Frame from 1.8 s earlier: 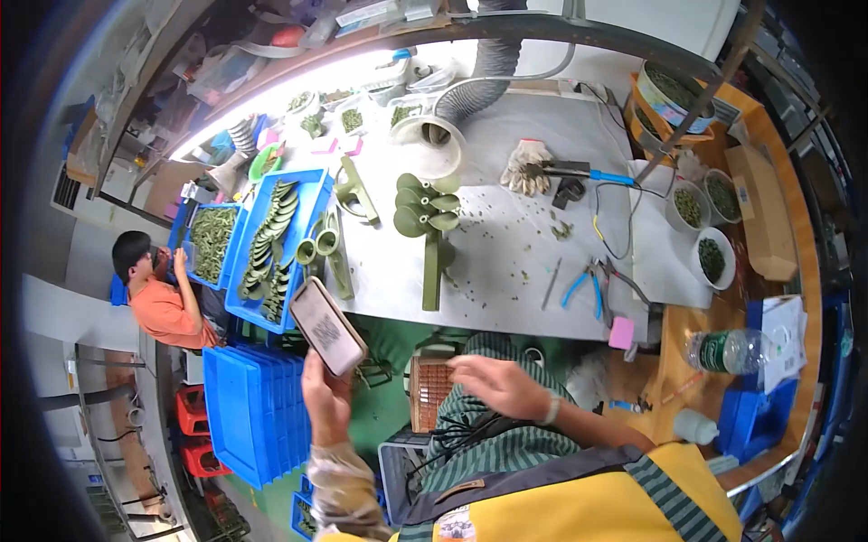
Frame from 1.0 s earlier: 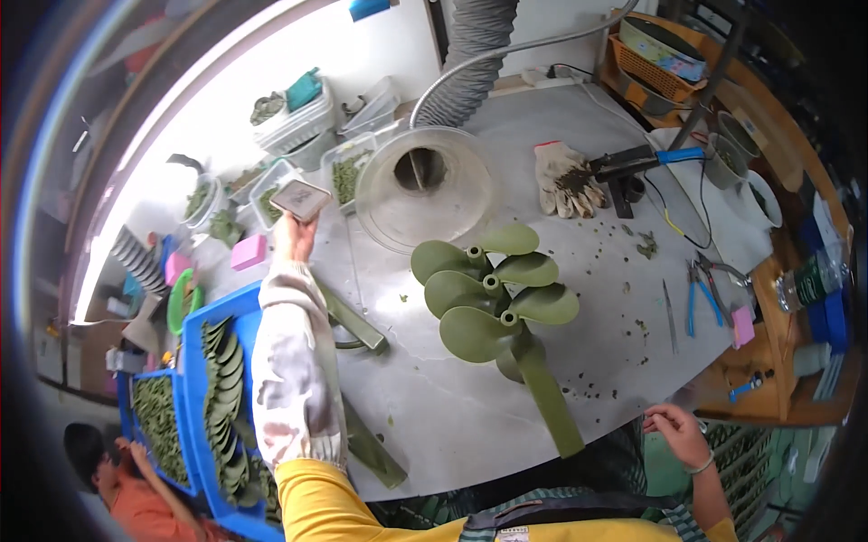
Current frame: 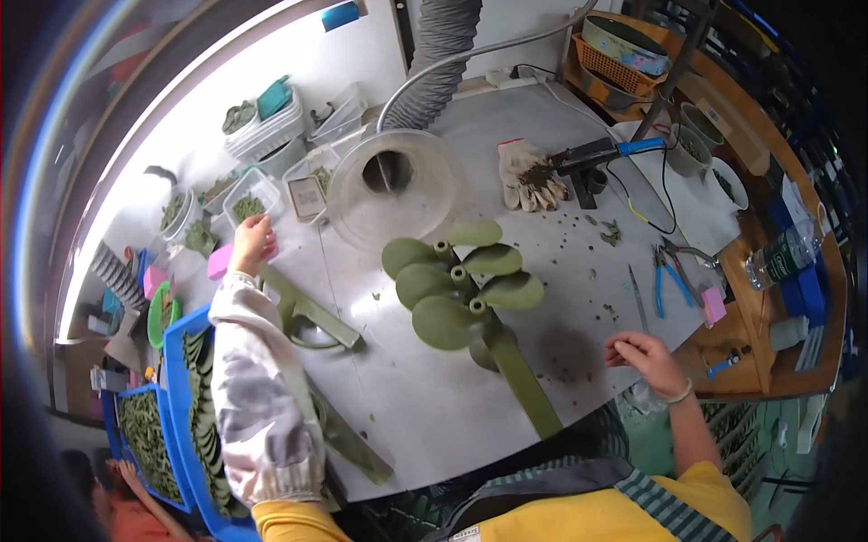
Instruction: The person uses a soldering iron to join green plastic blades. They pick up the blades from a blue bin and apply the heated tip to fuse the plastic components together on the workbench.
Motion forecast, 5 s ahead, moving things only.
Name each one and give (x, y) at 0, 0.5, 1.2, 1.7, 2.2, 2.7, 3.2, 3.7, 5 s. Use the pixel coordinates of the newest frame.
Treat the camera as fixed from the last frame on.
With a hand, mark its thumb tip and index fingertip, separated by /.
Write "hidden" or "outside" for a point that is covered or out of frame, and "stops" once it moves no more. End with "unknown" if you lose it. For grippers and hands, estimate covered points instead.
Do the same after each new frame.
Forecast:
blue-handled soldering iron: (617, 150) (617, 150) (608, 143) (621, 135) (638, 164) (625, 156) (631, 161) (635, 173) (685, 219)
green two-blade plastic propeller: hidden hidden hidden hidden hidden hidden hidden (201, 443) (389, 430)
green plastic bracket with curved guard: (308, 312) (308, 312) (308, 312) (298, 300) (288, 305) (319, 331) stops
left hand: (267, 217)/(270, 216) (481, 474)/(482, 434) (523, 438)/(476, 397) (372, 336)/(347, 308) (350, 346)/(330, 326) (302, 417)/(278, 391) (283, 481)/(256, 435) (207, 455)/(190, 443) (355, 455)/(341, 425)
right hand: (622, 346)/(610, 347) (567, 402)/(554, 388) (650, 125)/(646, 137) (663, 130)/(656, 132) (686, 170)/(673, 168) (676, 165)/(663, 160) (678, 172)/(665, 166) (680, 183)/(669, 181) (733, 237)/(717, 229)

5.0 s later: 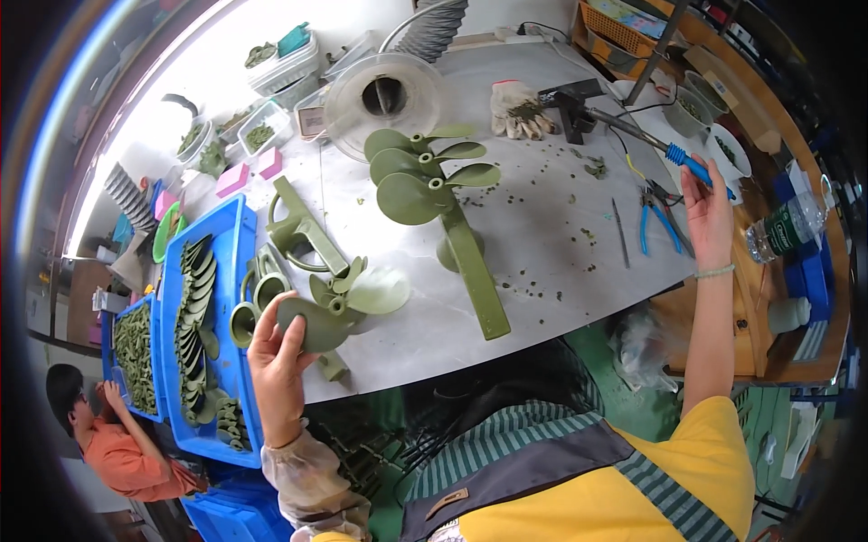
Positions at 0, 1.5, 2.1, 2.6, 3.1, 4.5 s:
blue-handled soldering iron: (665, 149) (592, 277) (566, 271) stops
green two-blade plastic propeller: (338, 305) (436, 212) (439, 212) (438, 211) hidden (438, 211)
left hand: (300, 321)/(295, 295) (392, 218)/(397, 207) stops
right hand: (713, 165)/(698, 159) (665, 278)/(637, 282) (634, 278)/(609, 279) stops

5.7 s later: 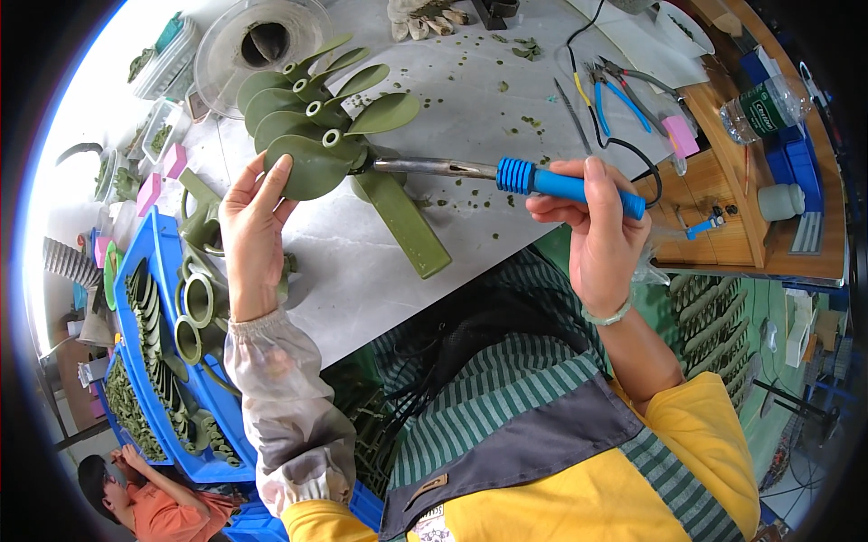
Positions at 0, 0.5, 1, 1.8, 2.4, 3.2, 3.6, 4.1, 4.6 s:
blue-handled soldering iron: (498, 173) (498, 173) (497, 173) (496, 171) (516, 162) (579, 189) (579, 193) (588, 196) (585, 204)
green two-blade plastic propeller: hidden hidden hidden hidden hidden (257, 263) (254, 263) (227, 255) (299, 263)

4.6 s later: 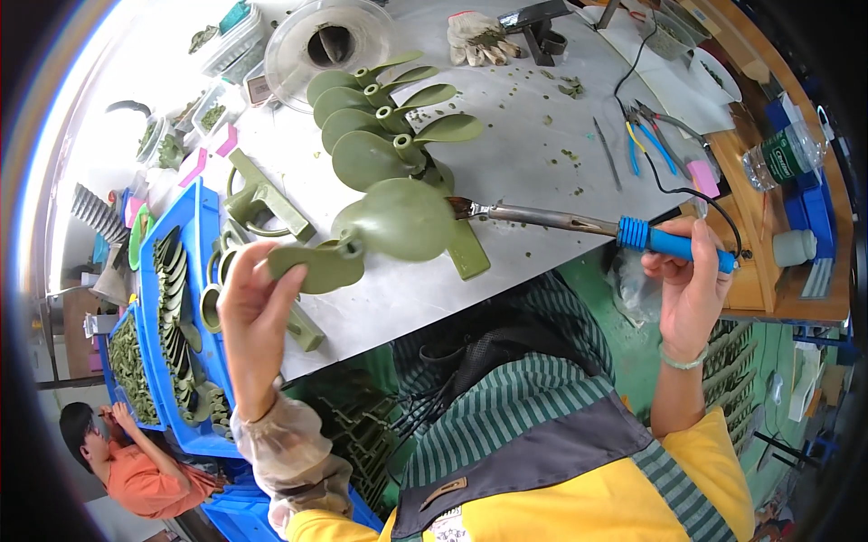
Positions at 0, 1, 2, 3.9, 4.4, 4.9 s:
blue-handled soldering iron: (610, 229) (578, 232) (570, 233) (567, 233) (569, 225) (566, 234)
green two-blade plastic propeller: (353, 245) (417, 182) (415, 180) hidden (415, 181) (415, 180)
left hand: (293, 273)/(281, 242) (359, 199)/(359, 177) (357, 199)/(359, 175) unknown
right hand: (704, 228)/(670, 229) (666, 237)/(632, 237) (657, 237)/(623, 237) (656, 235)/(621, 237) (656, 232)/(622, 229) (656, 238)/(620, 236)

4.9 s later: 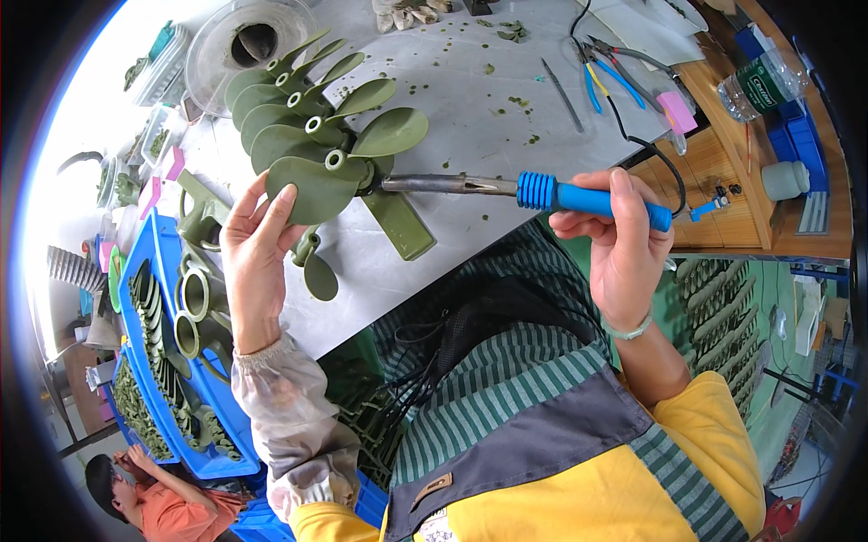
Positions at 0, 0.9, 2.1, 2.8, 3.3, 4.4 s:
blue-handled soldering iron: (515, 188) (562, 175) (599, 199) (606, 224) (594, 227) (559, 224)
green two-blade plastic propeller: (309, 248) (309, 248) (240, 296) (361, 225) (357, 200) (356, 198)
left hand: (285, 197)/(284, 170) (289, 194)/(286, 169) (224, 348)/(214, 335) (304, 250)/(294, 217) (302, 228)/(298, 202) (301, 225)/(305, 199)
right hand: (628, 178)/(582, 182) (671, 170)/(631, 171) (706, 191)/(668, 193) (711, 216)/(671, 219) (703, 219)/(662, 222) (666, 215)/(622, 221)

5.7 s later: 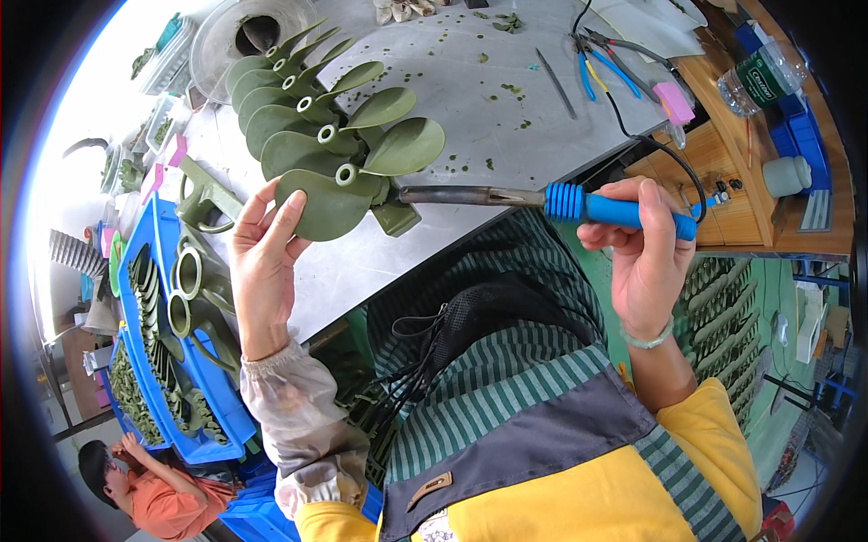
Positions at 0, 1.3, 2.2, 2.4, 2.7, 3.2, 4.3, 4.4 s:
blue-handled soldering iron: (541, 199) (542, 185) (543, 198) (547, 188) (558, 184) (600, 166) outside outside
green two-blade plastic propeller: hidden (348, 178) (347, 176) (349, 175) (349, 176) (350, 174) (364, 206) (364, 206)
right hand: (654, 187)/(609, 194) (649, 180)/(610, 182) (654, 186)/(610, 194) (657, 180)/(615, 184) (668, 178)/(626, 182) (698, 168)/(662, 165) outside outside

